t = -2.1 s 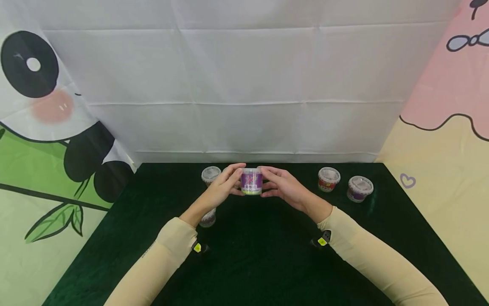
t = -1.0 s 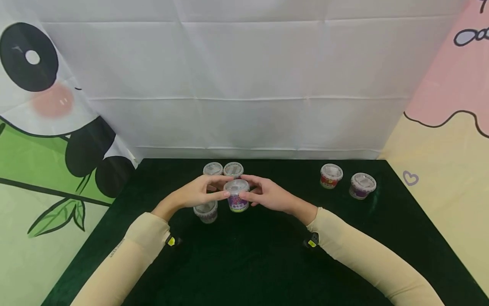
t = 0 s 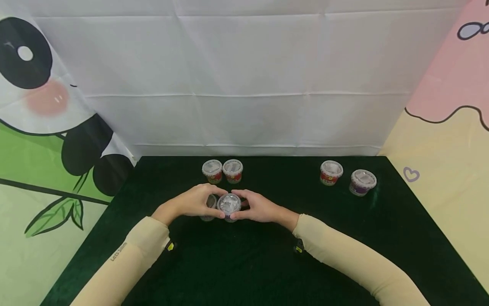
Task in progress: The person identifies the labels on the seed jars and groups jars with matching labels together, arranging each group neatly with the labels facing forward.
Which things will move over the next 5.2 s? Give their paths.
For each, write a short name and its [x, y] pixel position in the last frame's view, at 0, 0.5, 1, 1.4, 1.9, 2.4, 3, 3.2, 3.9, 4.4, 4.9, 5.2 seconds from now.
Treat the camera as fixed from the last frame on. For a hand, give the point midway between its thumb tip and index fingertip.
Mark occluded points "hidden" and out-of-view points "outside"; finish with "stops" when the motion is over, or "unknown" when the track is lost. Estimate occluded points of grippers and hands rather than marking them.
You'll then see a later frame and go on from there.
left hand: [220, 204] [219, 204] [220, 204] [220, 204] [221, 204] [222, 202] [268, 181] [288, 172] [344, 183] [352, 184] stops
right hand: [226, 201] [226, 201] [225, 201] [225, 201] [226, 201] [230, 200] [271, 189] [293, 175] [363, 162] [361, 167] [357, 170] [356, 171]

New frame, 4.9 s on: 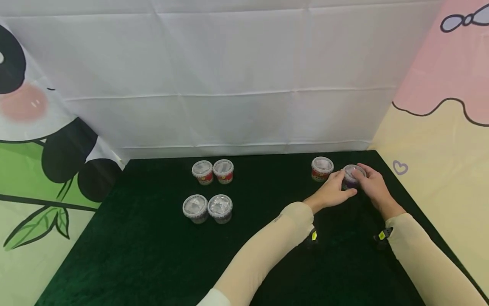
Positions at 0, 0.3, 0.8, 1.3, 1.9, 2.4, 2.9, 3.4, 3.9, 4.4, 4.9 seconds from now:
purple-label seed jar: [352, 177] [353, 176] [352, 177] [353, 177] [354, 171] [335, 156] [288, 160] [257, 164] [250, 170] stops
left hand: [342, 179] [341, 179] [341, 180] [342, 180] [343, 174] [321, 153] [275, 151] [244, 155] [235, 159] stops
right hand: [348, 166] [347, 167] [346, 168] [347, 168] [350, 160] [340, 145] [290, 145] [259, 151] [252, 157] stops

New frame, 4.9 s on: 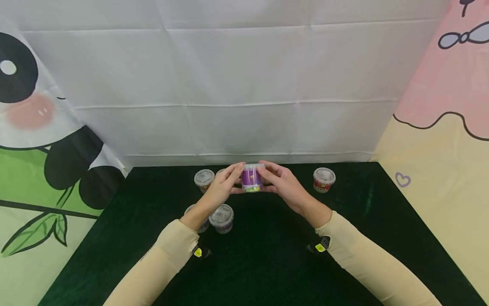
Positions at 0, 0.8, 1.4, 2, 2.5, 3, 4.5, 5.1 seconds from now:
purple-label seed jar: [252, 178] [254, 178] [253, 175] [252, 176] [251, 176] [250, 178] [250, 189] [248, 206]
left hand: [238, 165] [240, 165] [237, 164] [235, 166] [234, 165] [235, 166] [235, 177] [233, 195]

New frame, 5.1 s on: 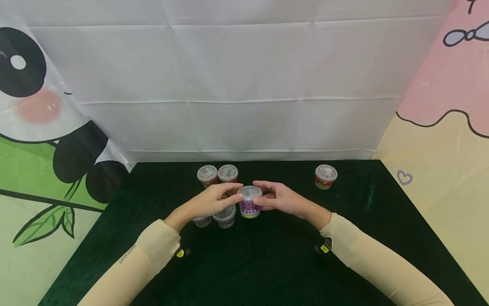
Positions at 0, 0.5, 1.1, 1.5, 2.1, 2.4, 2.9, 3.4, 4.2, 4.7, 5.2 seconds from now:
purple-label seed jar: [250, 201] [248, 211] stops
left hand: [235, 190] [236, 205] [237, 206] [236, 206] [237, 208] [237, 208] [237, 208] [241, 204] [290, 176] [308, 163] [314, 168]
right hand: [248, 191] [245, 204] [245, 204] [245, 204] [245, 207] [245, 207] [245, 207] [252, 207] [315, 161] [329, 163] [328, 167]

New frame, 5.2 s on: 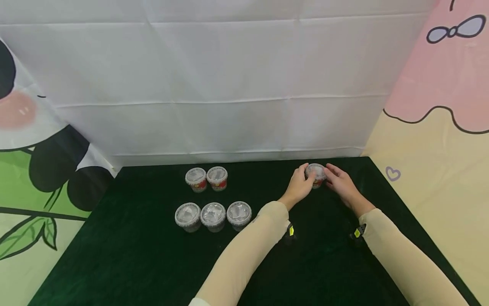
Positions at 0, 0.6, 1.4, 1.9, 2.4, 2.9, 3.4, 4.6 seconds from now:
red-label seed jar: [316, 175] [315, 176] [315, 176] [316, 175] [315, 171] [306, 158] [282, 153] [245, 165]
left hand: [304, 167] [304, 169] [304, 169] [304, 169] [304, 163] [294, 149] [271, 143] [231, 153]
right hand: [318, 165] [316, 168] [317, 168] [317, 169] [315, 165] [305, 153] [283, 145] [249, 153]

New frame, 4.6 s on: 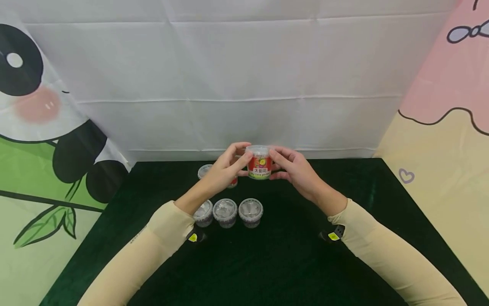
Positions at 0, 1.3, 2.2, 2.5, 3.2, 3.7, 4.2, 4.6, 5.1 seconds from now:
red-label seed jar: [260, 162] [257, 173] [256, 173] [256, 172] [256, 173] [253, 173] [252, 172] stops
left hand: [244, 150] [243, 161] [242, 162] [242, 162] [243, 163] [242, 162] [243, 165] [241, 168] [239, 169]
right hand: [262, 151] [257, 163] [256, 164] [257, 163] [256, 164] [254, 163] [252, 163] [250, 166] [247, 167]

